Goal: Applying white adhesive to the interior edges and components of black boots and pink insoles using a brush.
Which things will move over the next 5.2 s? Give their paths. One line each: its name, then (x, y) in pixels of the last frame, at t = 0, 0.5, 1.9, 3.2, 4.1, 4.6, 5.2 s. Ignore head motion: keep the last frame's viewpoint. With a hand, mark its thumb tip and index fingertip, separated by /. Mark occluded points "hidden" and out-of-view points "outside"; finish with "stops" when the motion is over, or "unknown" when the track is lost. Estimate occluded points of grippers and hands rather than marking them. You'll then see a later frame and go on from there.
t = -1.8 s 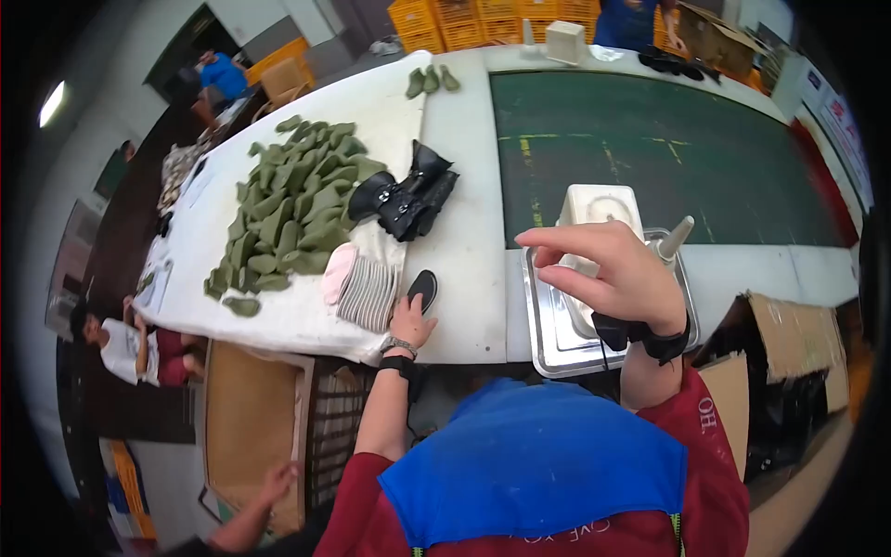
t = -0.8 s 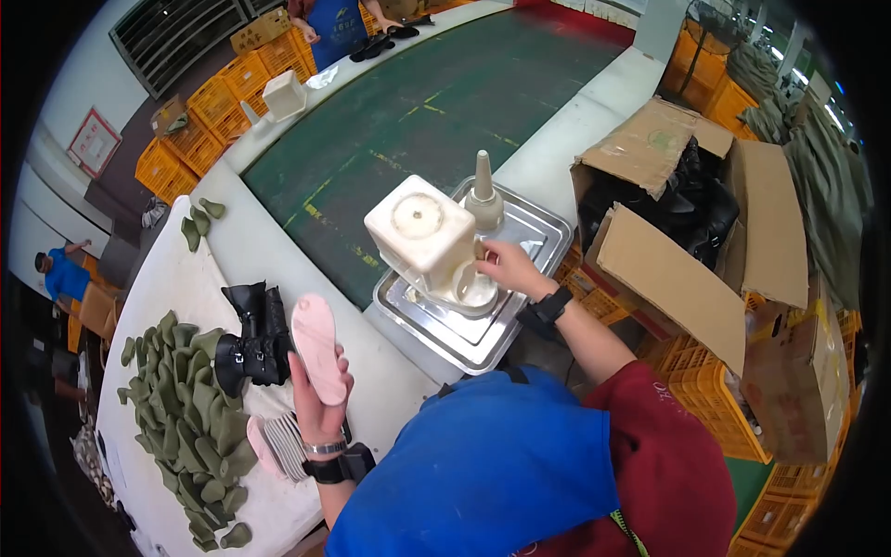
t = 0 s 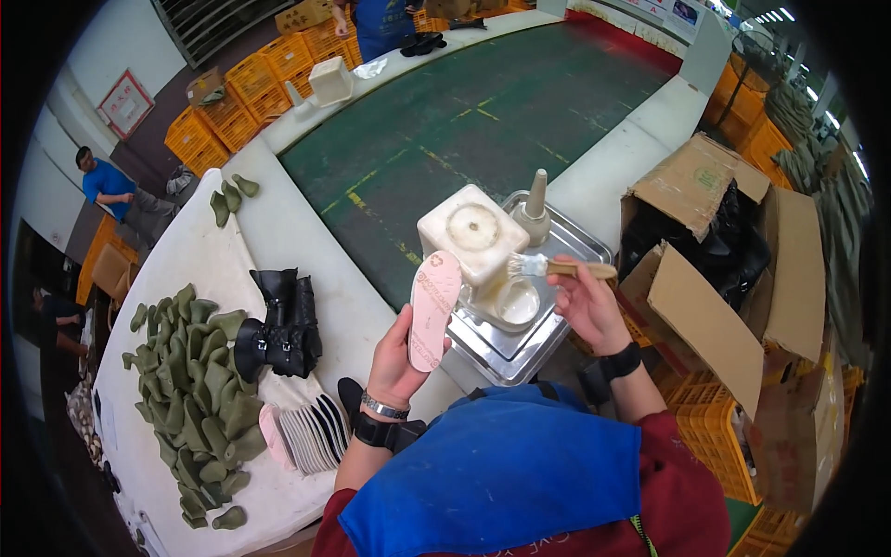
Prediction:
pink insole: (432, 309) (447, 321) (438, 304) (415, 307) (398, 302) (400, 303) (394, 314)
wooden-handled glue brush: (560, 267) (499, 250) (471, 354) (462, 338) (448, 358) (452, 317) (530, 225)
left hand: (401, 307)/(432, 295) (414, 312)/(446, 306) (377, 296)/(443, 283) (397, 305)/(416, 281) (379, 306)/(397, 282) (380, 308)/(400, 285) (378, 314)/(394, 299)
right hand: (578, 266)/(557, 265) (480, 258)/(479, 253) (449, 349)/(455, 338) (452, 352)/(446, 345) (431, 363)/(430, 354) (436, 330)/(436, 330) (522, 218)/(519, 224)

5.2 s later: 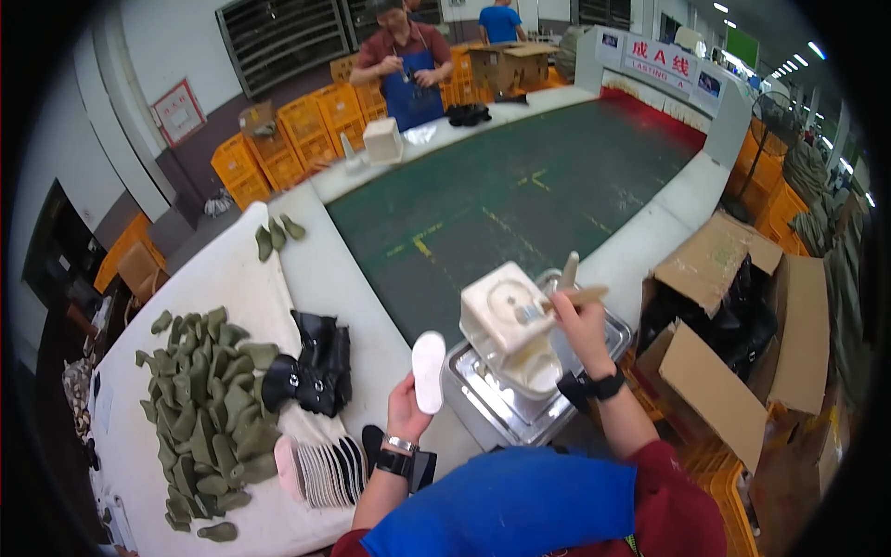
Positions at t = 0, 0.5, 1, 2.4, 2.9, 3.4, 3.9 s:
pink insole: (429, 372) (401, 375) stops
wooden-handled glue brush: (560, 302) (606, 334) (584, 323) (598, 342) (662, 375) (654, 365) (630, 365)
green shoe last: hidden hidden hidden (245, 413) (415, 218) (468, 269) (468, 269)
left hand: (412, 371)/(428, 358) (392, 382)/(391, 370) (313, 434)/(328, 438) (236, 421)/(240, 439) (400, 224)/(393, 216) (425, 289)/(425, 278) (407, 399)/(372, 365)
right hand: (554, 296)/(550, 301) (602, 328)/(598, 330) (574, 313)/(568, 315) (595, 338)/(591, 339) (658, 369)/(655, 368) (650, 364)/(648, 360) (628, 361)/(624, 359)

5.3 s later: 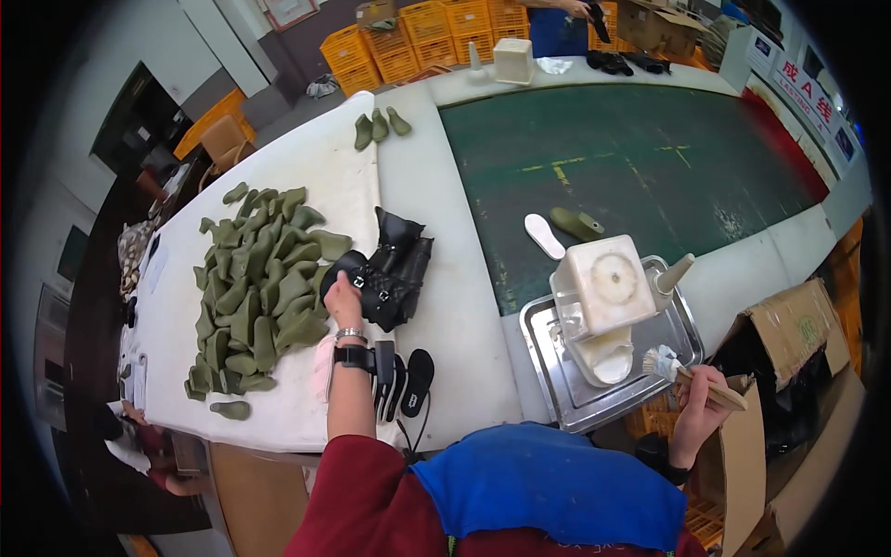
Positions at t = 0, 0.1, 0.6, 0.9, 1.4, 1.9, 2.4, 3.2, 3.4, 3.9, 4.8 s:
wooden-handled glue brush: (692, 379) (689, 383) (687, 398) (687, 356) (628, 330) (612, 326) (624, 332) (627, 359) (634, 359) (686, 344) (668, 346)
black boot upper: (376, 272) (375, 274) (383, 267) (428, 263) (508, 349) (488, 314) (492, 307) (535, 321) (532, 316) (550, 359) (577, 396)
left hand: (348, 271)/(363, 284) (332, 279)/(350, 288) (361, 273)/(329, 282) (411, 261)/(398, 238) (424, 320)/(526, 292) (417, 275)/(508, 265) (436, 289)/(495, 268) (518, 346)/(526, 308) (518, 356)/(521, 315) (504, 398)/(540, 347) (503, 436)/(555, 387)
right hand: (697, 374)/(693, 373) (693, 379)/(689, 378) (692, 394)/(687, 392) (671, 347)/(665, 349) (615, 332)/(611, 320) (599, 328)/(593, 313) (614, 332)/(610, 324) (620, 358)/(625, 366) (626, 359)/(630, 365) (702, 344)/(682, 338) (648, 350)/(648, 344)

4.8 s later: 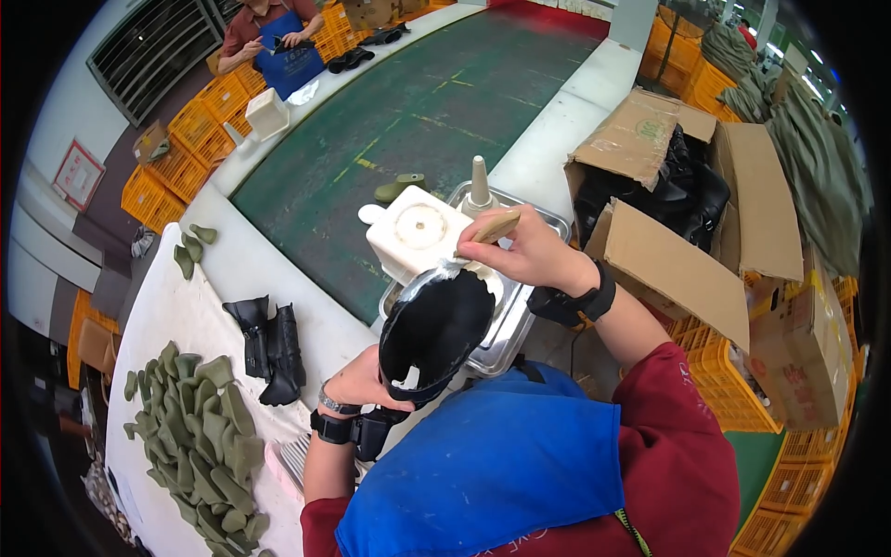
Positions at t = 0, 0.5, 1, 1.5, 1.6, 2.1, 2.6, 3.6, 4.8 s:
wooden-handled glue brush: (483, 237) (455, 239) (458, 219) (451, 222) (451, 222) (443, 226) (444, 244) (443, 269) (506, 250)
black boot upper: (433, 337) (435, 340) (421, 328) (416, 309) (417, 306) (407, 303) (390, 294) (357, 285) (356, 296)
left hand: (415, 415)/(429, 345) (422, 411)/(429, 351) (418, 403)/(417, 348) (421, 375)/(403, 320) (421, 366)/(399, 307) (411, 352)/(384, 294) (400, 339)/(371, 288) (377, 322)/(340, 277) (376, 332)/(342, 282)
right hand: (466, 255)/(464, 250) (442, 255)/(436, 258) (445, 232)/(444, 232) (434, 227)/(449, 236) (436, 225)/(451, 237) (428, 233)/(442, 237) (431, 251)/(439, 248) (431, 277)/(431, 274) (496, 252)/(501, 258)

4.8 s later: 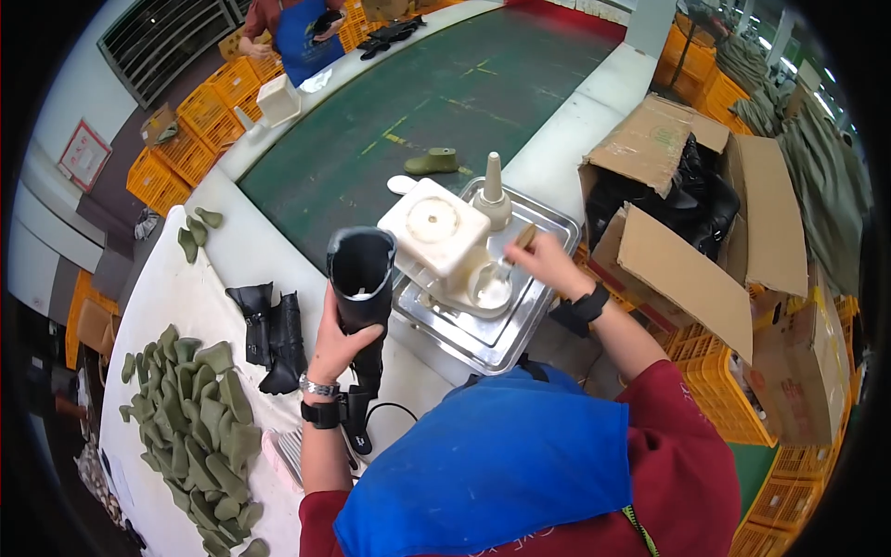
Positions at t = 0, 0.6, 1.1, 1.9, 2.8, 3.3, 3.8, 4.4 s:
wooden-handled glue brush: (515, 249) (524, 253) (445, 277) (470, 260) (451, 291) (465, 262) (478, 223) (476, 182)
black boot upper: (363, 290) (407, 337) (441, 355) (442, 349) (352, 273) (364, 267) (374, 266) (370, 284)
left hand: (383, 327)/(350, 275) (369, 370)/(412, 326) (398, 380)/(449, 349) (408, 394)/(446, 342) (366, 291)/(321, 265) (373, 303)/(350, 263) (388, 314)/(354, 264) (391, 329)/(357, 280)
right hand: (505, 251)/(510, 257) (515, 258)/(518, 261) (439, 302)/(429, 296) (463, 281)/(460, 274) (431, 304)/(429, 298) (447, 274)/(447, 267) (463, 223)/(460, 218) (464, 185)/(459, 189)

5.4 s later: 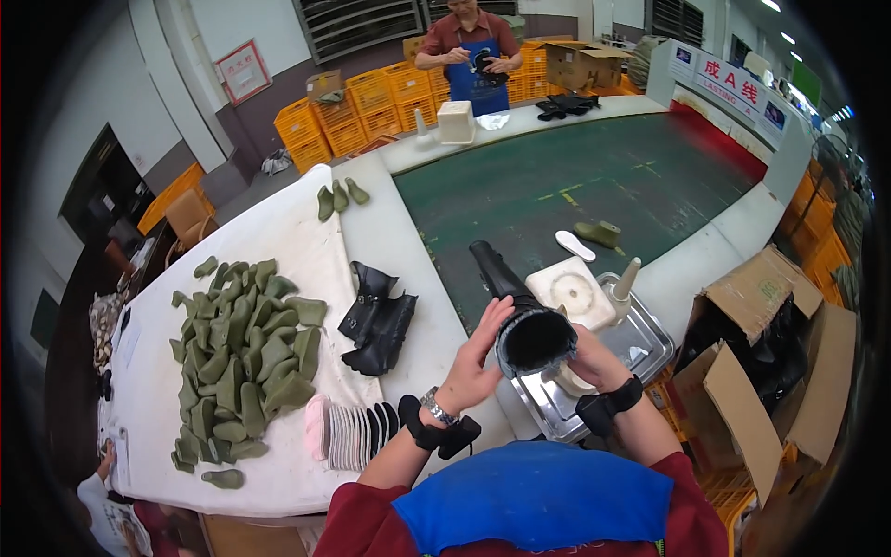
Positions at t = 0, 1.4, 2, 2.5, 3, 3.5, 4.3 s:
wooden-handled glue brush: hidden (662, 341) (660, 357) (646, 340) hidden hidden (662, 360)
black boot upper: (523, 320) (472, 248) (533, 262) (542, 237) stops
left hand: (506, 358)/(510, 313) (469, 276)/(464, 251) (508, 266)/(517, 259) (474, 283)/(481, 268) (664, 485)/(657, 489) (568, 382)/(555, 395) (483, 222)/(485, 211)
right hand: (556, 318)/(533, 325) (657, 342)/(654, 333) (650, 351)/(647, 346) (635, 346)/(635, 336) (708, 514)/(716, 503) (642, 375)/(631, 392) (662, 355)/(653, 355)

